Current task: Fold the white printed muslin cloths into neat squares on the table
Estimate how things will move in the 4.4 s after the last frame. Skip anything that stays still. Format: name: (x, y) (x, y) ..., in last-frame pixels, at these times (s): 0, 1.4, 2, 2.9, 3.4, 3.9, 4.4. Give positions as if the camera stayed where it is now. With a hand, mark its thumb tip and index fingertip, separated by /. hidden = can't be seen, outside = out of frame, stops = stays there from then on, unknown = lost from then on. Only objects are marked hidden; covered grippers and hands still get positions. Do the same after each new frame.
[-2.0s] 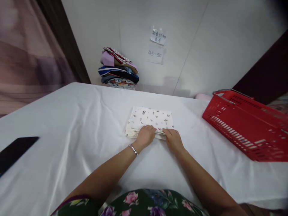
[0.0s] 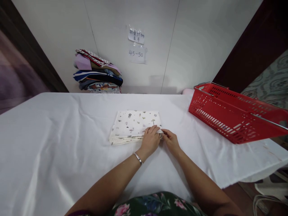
left hand: (159, 136)/(160, 138) (153, 138)/(155, 139) (151, 142)/(155, 139) (146, 140)/(147, 136) (151, 139)/(150, 136) (150, 138)/(150, 138) (151, 137)/(151, 140)

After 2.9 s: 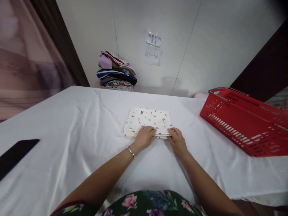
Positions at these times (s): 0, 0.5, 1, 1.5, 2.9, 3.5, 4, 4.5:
left hand: (156, 136)/(156, 133) (160, 136)/(160, 133) (160, 135)/(159, 135) (161, 134)/(160, 137) (155, 135)/(155, 135) (139, 132)/(140, 133) (137, 136)/(140, 134) (124, 136)/(135, 130)

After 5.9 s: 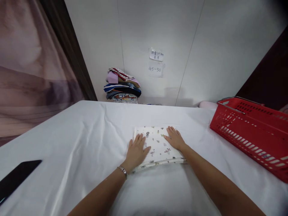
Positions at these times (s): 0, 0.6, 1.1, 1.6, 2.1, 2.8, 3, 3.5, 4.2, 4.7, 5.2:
left hand: (148, 147)/(146, 138) (141, 146)/(136, 136) (142, 146)/(134, 134) (152, 157)/(152, 146) (157, 162)/(159, 159) (158, 159)/(157, 164) (158, 159)/(156, 165) (158, 157)/(156, 163) (159, 160)/(158, 163) (159, 162)/(158, 165) (159, 163)/(159, 164)
right hand: (165, 136)/(166, 129) (175, 140)/(179, 132) (174, 144)/(176, 136) (180, 144)/(182, 140) (190, 158)/(188, 154) (183, 157)/(178, 156) (184, 157)/(180, 155) (183, 160)/(180, 157) (188, 161)/(182, 159) (191, 167)/(186, 161) (192, 163)/(187, 158)

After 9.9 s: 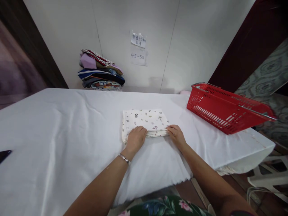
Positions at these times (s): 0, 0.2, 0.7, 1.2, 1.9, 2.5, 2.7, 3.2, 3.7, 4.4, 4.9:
left hand: (147, 132)/(146, 134) (146, 132)/(146, 134) (144, 132)/(146, 133) (143, 133)/(147, 135) (149, 135)/(149, 135) (148, 136)/(150, 133) (148, 134)/(150, 134) (150, 137)/(151, 140) (148, 136)/(151, 136) (147, 138)/(151, 137) (147, 138)/(148, 139)
right hand: (168, 131)/(165, 129) (168, 131)/(166, 129) (170, 131)/(167, 131) (168, 132)/(164, 131) (167, 132)/(164, 132) (168, 134)/(165, 134) (168, 134)/(165, 133) (167, 135)/(165, 133) (168, 134)/(164, 133) (167, 127)/(171, 130) (167, 128)/(171, 130)

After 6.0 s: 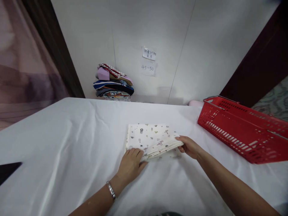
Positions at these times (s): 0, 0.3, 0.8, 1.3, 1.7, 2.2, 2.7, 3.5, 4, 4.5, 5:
white printed muslin cloth: (152, 142) (152, 140) (153, 140) (154, 137) (154, 140) (152, 141) (152, 141) (156, 143) (157, 144) stops
left hand: (145, 161)/(144, 155) (149, 156)/(144, 153) (137, 157)/(141, 154) (131, 137)/(134, 138) (129, 152)/(136, 149) (127, 159)/(135, 152) (129, 152)/(127, 146) (129, 164)/(132, 157) (133, 165)/(133, 170) (137, 169)/(135, 169) (136, 170)/(135, 171)
right hand: (176, 137)/(177, 143) (173, 132)/(175, 138) (175, 133)/(177, 139) (176, 123)/(176, 126) (177, 136)/(178, 141) (175, 148)/(178, 150) (175, 148)/(180, 152) (176, 150)/(174, 147) (140, 166)/(138, 166) (142, 162)/(140, 166) (140, 168)/(137, 167)

